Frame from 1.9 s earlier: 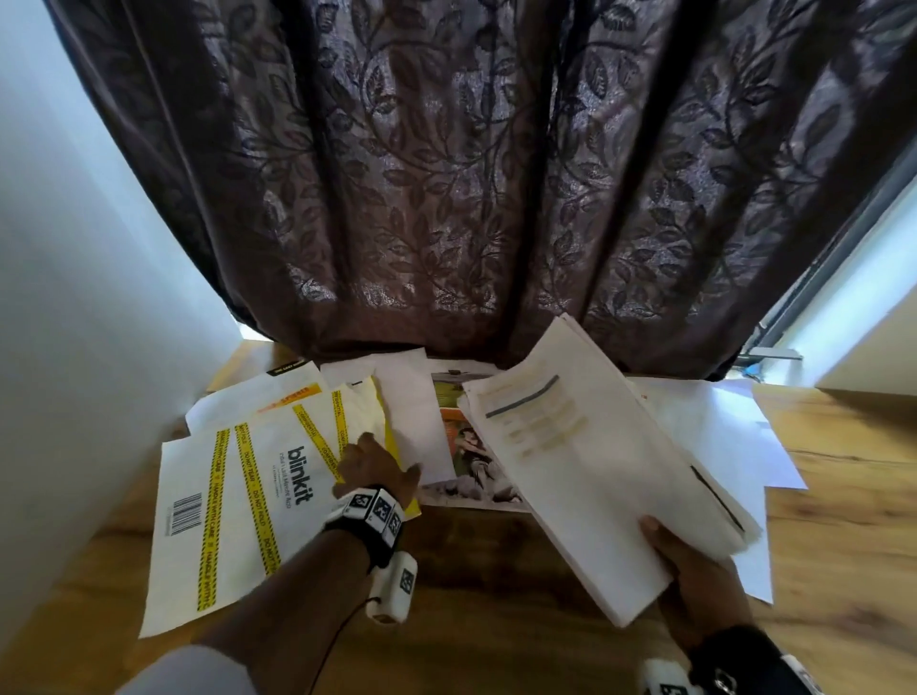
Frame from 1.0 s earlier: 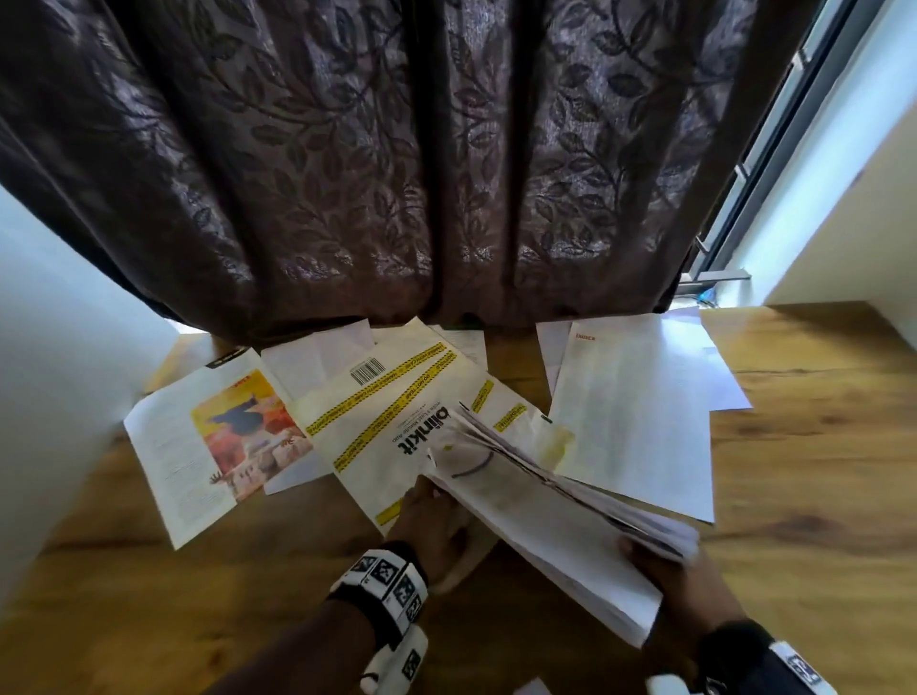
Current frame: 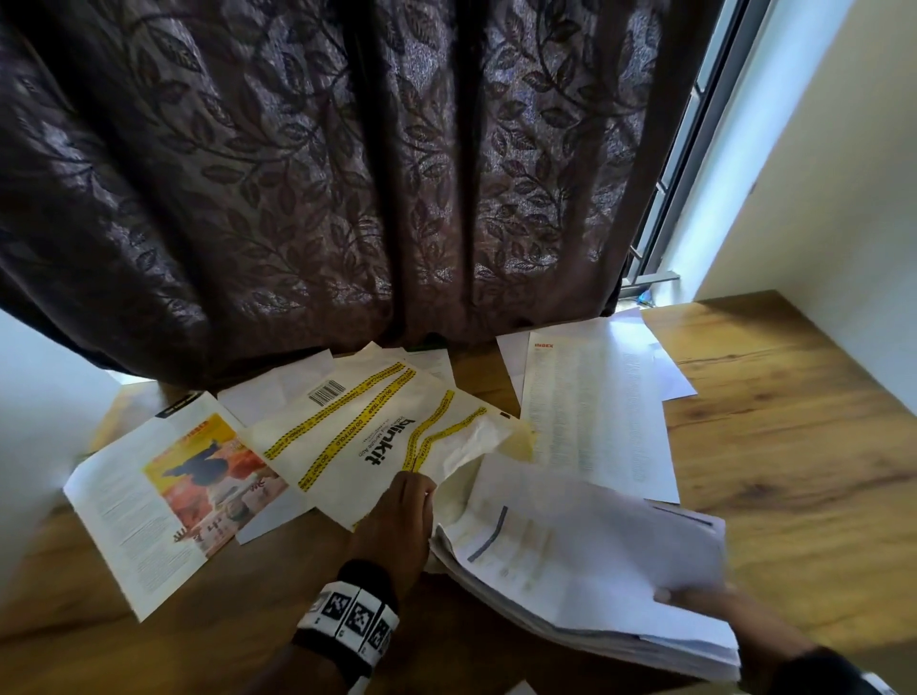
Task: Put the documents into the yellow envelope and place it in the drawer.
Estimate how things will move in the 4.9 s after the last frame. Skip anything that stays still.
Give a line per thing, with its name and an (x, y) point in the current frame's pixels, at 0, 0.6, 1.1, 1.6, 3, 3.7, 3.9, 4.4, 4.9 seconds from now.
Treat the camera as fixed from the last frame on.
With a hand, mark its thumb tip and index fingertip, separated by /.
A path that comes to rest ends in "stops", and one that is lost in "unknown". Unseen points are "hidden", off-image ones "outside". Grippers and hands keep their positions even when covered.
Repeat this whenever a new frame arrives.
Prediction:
stack of white documents: (585, 562) (568, 539) (554, 530) (548, 533) (540, 533) (537, 524) (538, 506) (533, 485) hidden
white and yellow Blinkit envelope: (380, 437) (350, 461) (326, 473) (329, 476) (352, 447) (365, 441) (391, 435) (422, 435) (455, 442)
left hand: (432, 498)/(432, 502) (418, 517)/(424, 509) (417, 542)/(433, 492) (415, 554)/(437, 478) (430, 495)/(425, 436) (412, 489)/(435, 429) (428, 500)/(462, 450) (468, 503)/(504, 442) (496, 524)/(536, 467)
right hand: (663, 612)/(670, 594) (637, 547)/(637, 559) (616, 550)/(610, 530) (616, 556)/(603, 520) (607, 553)/(596, 515) (619, 535)/(606, 529) (610, 534)/(598, 520) (543, 485)/(541, 477) (514, 478)/(510, 491)

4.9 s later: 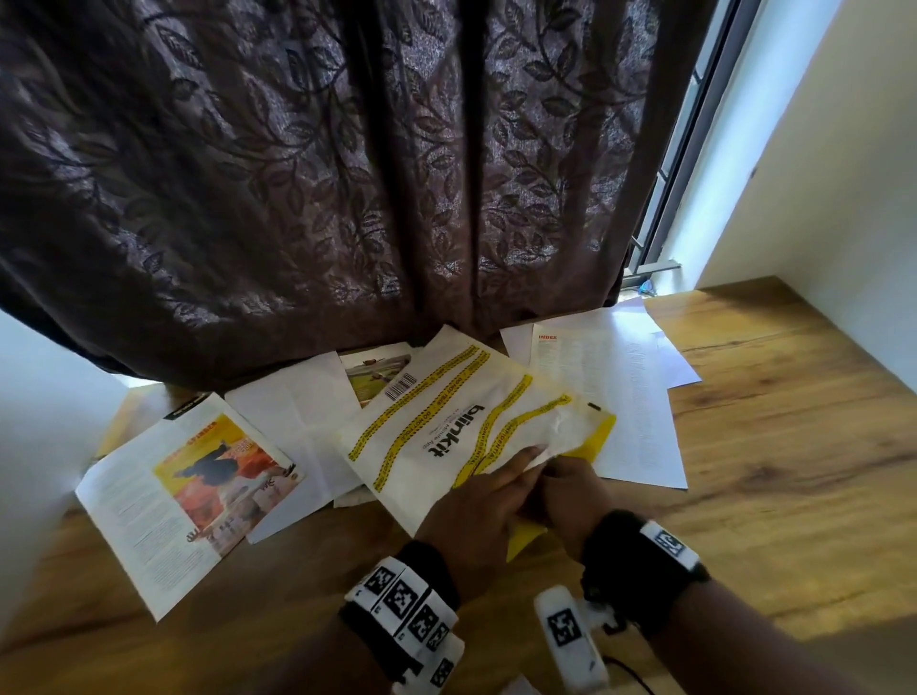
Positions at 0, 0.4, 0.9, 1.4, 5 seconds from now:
left hand: (509, 513)/(547, 455) (501, 520)/(533, 474) (527, 553)/(507, 540) (490, 522)/(477, 512) unknown
right hand: (525, 467)/(521, 480) (527, 506)/(524, 504) (575, 503)/(557, 473) (554, 489)/(533, 462) outside

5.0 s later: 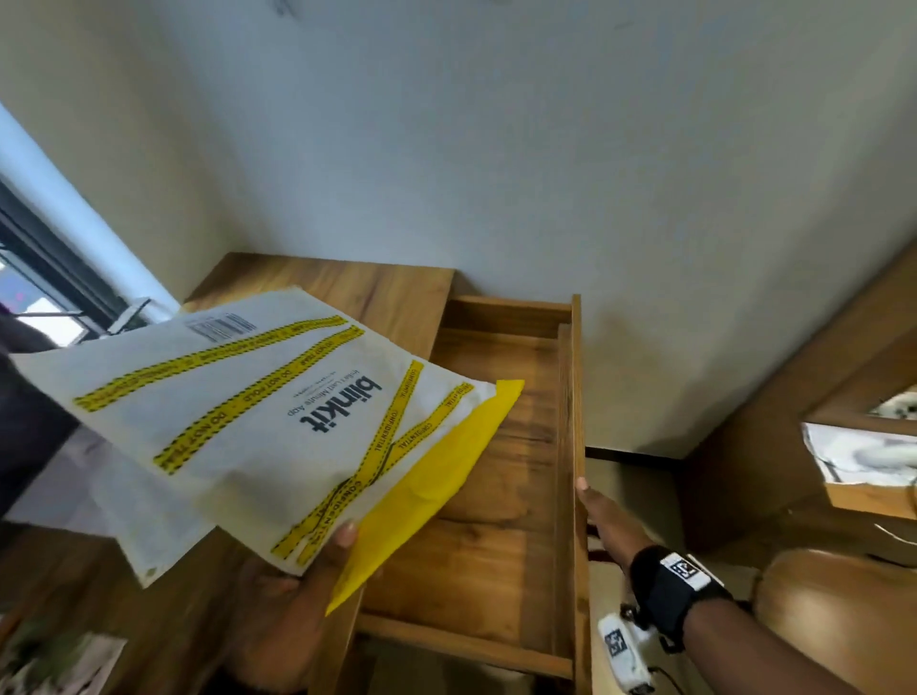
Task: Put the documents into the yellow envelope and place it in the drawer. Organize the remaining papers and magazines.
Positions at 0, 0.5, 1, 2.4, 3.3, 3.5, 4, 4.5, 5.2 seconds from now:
white and yellow Blinkit envelope: hidden (484, 431) (542, 471) (436, 450) hidden hidden hidden hidden hidden
wooden desk drawer: (487, 494) (510, 487) (510, 487) (490, 465) (427, 419) (419, 425) hidden hidden hidden
index page with red heading: (150, 509) (150, 509) (150, 509) (150, 509) (150, 509) (150, 509) (184, 447) (237, 525) (194, 523)
right hand: (581, 475)/(570, 484) (583, 451)/(573, 435) (614, 502)/(617, 456) (533, 453)/(567, 440) (430, 411)/(421, 434) (422, 417)/(417, 433) (354, 409)/(343, 412) (271, 507)/(213, 475) (201, 523)/(131, 480)

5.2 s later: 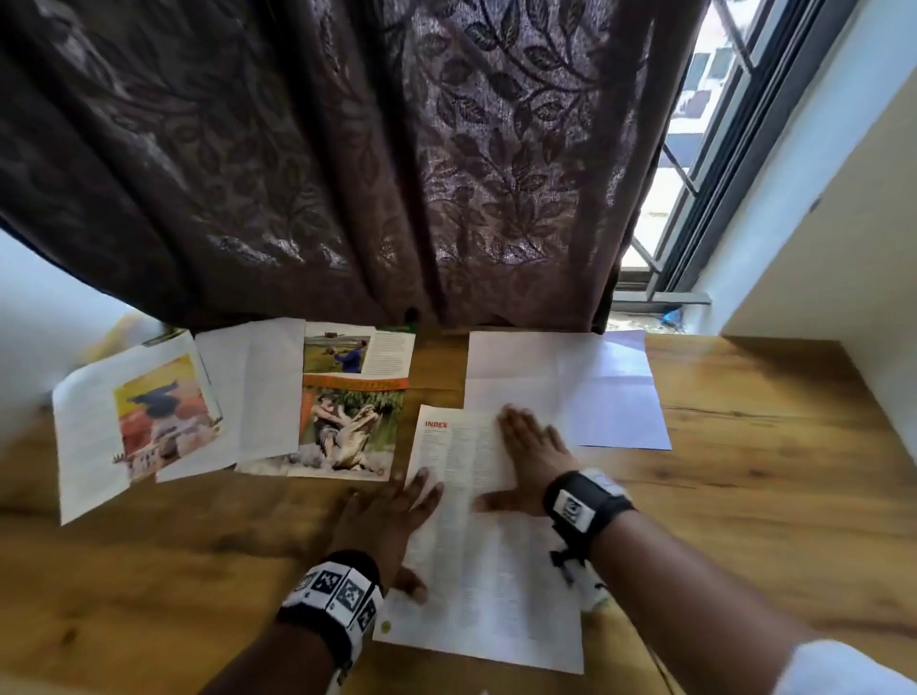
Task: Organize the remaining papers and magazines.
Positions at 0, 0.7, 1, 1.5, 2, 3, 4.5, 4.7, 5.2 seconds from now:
magazine page with breakdancer picture: (133, 420) (133, 420) (133, 420) (83, 419) (78, 423) (312, 466) (487, 538) (487, 538) (491, 531)
left hand: (426, 594)/(439, 481) (389, 525)/(375, 453) (184, 460)/(183, 428) (91, 491)/(119, 456) (104, 494)/(118, 459) (269, 460)/(283, 433) (417, 525)/(406, 453) (415, 524)/(405, 450) (412, 507)/(409, 454)
right hand: (478, 502)/(507, 410) (441, 519)/(471, 433) (285, 503)/(293, 446) (177, 438)/(226, 405) (149, 401)/(197, 395) (406, 469)/(413, 454) (560, 551)/(565, 519) (563, 549)/(567, 518) (559, 546)/(573, 518)

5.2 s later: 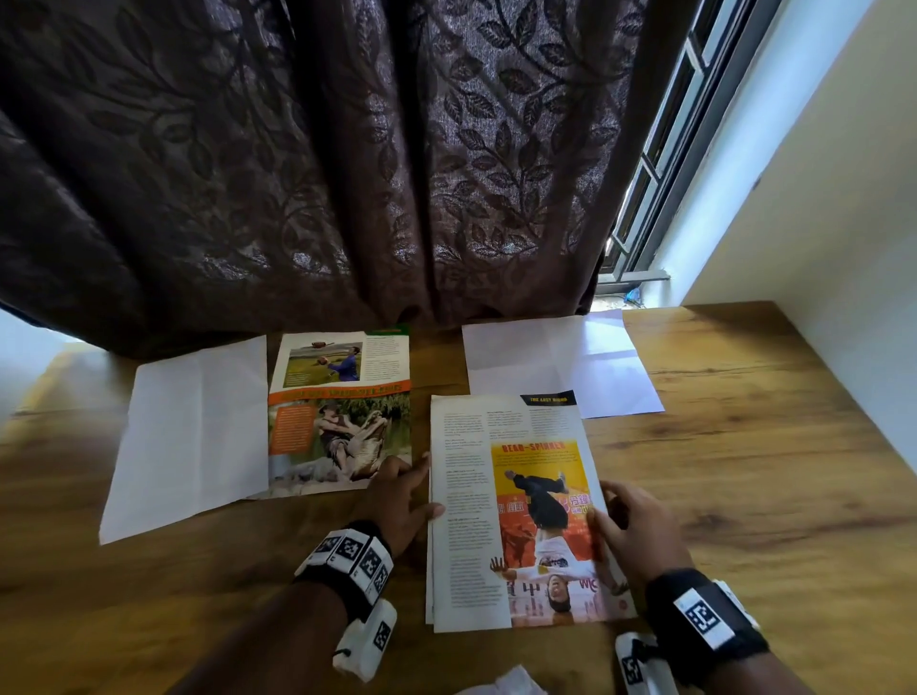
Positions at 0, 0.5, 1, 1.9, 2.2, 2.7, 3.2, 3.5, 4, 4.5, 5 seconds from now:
magazine page with breakdancer picture: (526, 509) (521, 505) (517, 502) (511, 485) (511, 485) (511, 485) (511, 485) (511, 485) (511, 485) (511, 485) hidden
white Blinkit printed sheet: (193, 433) (193, 433) (193, 433) (193, 433) (193, 433) (193, 433) (193, 433) (140, 452) (97, 454) (287, 456) (510, 500)
left hand: (441, 502)/(427, 451) (425, 517)/(422, 506) (427, 520)/(417, 491) (441, 573)/(445, 473) (441, 573)/(448, 474) (299, 490)/(292, 457) (159, 519)/(157, 475) (105, 475)/(121, 456) (23, 480)/(46, 451) (221, 467)/(231, 445) (442, 487)/(431, 457)
right hand: (590, 511)/(596, 483) (606, 550)/(615, 535) (608, 557)/(610, 537) (531, 492)/(554, 402) (558, 600)/(576, 487) (414, 514)/(427, 465) (228, 473)/(238, 467) (153, 480)/(157, 466) (77, 488)/(82, 474) (368, 456)/(370, 457) (582, 505)/(577, 491)

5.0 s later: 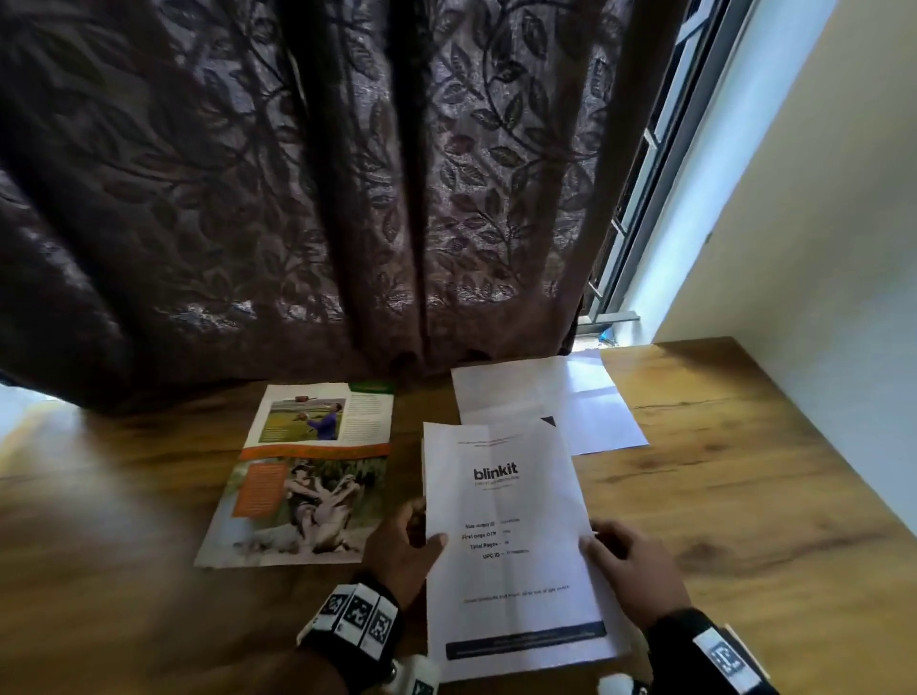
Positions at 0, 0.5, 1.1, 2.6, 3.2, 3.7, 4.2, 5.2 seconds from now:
magazine page with lion photo and orange band: (305, 470) (305, 470) (305, 470) (305, 470) (305, 470) (293, 497) (306, 529) (515, 547)
left hand: (447, 533)/(433, 503) (454, 545)/(424, 493) (458, 553)/(428, 489) (456, 557)/(433, 493) (238, 525)/(219, 507) (231, 511)/(230, 502) (235, 555)/(241, 544) (455, 560)/(439, 507)
right hand: (583, 541)/(578, 528) (583, 534)/(586, 514) (590, 551)/(590, 522) (538, 589)/(548, 487) (340, 618)/(343, 540) (341, 609)/(338, 562) (352, 529)/(361, 511) (593, 550)/(603, 527)

